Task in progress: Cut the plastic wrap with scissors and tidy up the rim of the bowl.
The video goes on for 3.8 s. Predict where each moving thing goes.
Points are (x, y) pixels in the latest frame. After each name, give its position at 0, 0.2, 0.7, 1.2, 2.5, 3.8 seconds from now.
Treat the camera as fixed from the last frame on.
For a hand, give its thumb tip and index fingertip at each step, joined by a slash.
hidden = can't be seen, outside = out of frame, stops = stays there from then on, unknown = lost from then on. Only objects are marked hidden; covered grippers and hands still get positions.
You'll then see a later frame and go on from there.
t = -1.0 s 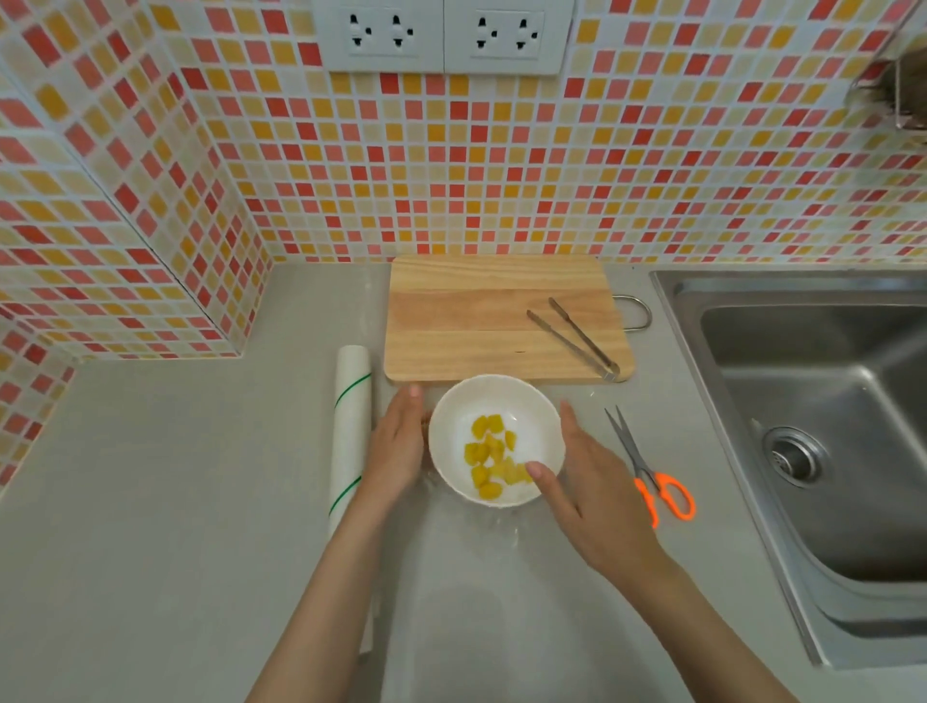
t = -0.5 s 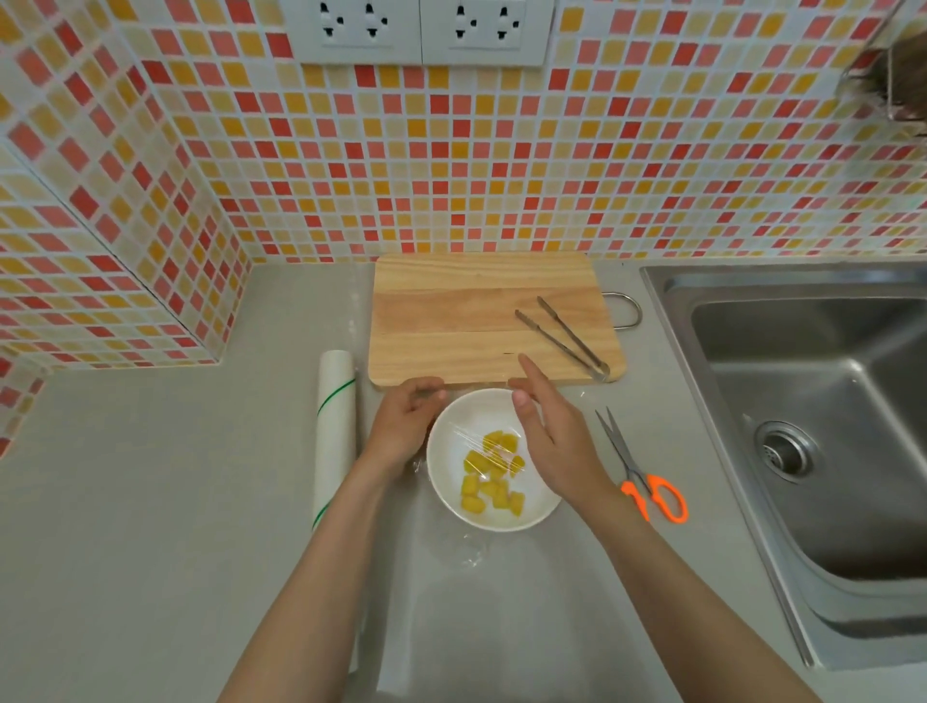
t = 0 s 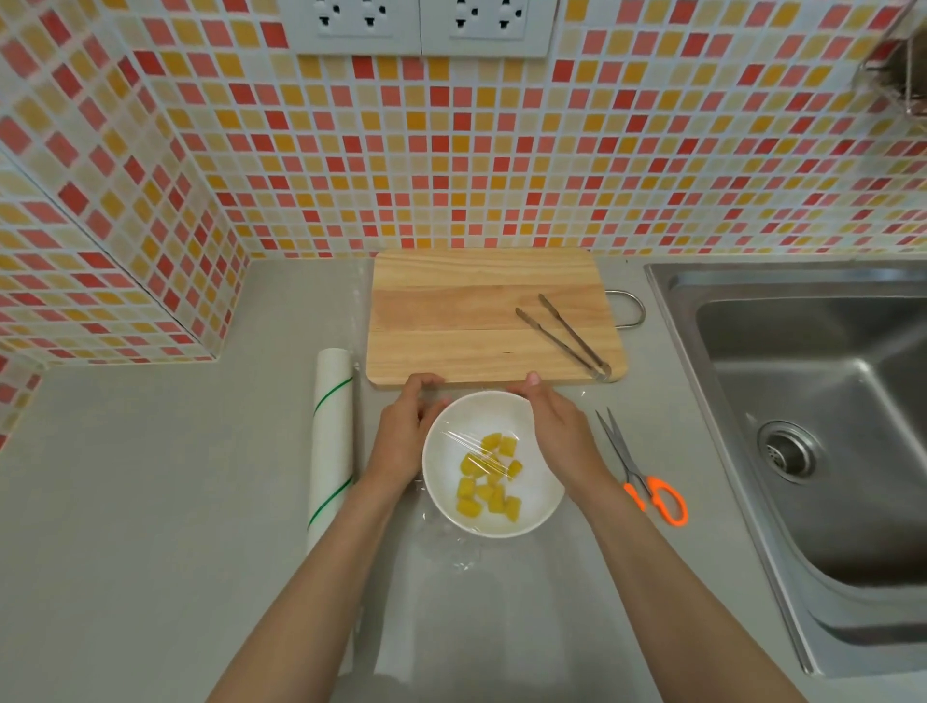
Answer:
left hand: (442, 398)/(443, 384) (442, 391)/(436, 369) (442, 413)/(428, 359) (426, 426)/(443, 398) (414, 436)/(428, 410) (433, 423)/(454, 395)
right hand: (532, 374)/(501, 394) (539, 372)/(496, 398) (554, 387)/(516, 395) (594, 428)/(551, 405) (563, 389)/(519, 413) (559, 414)/(538, 385)

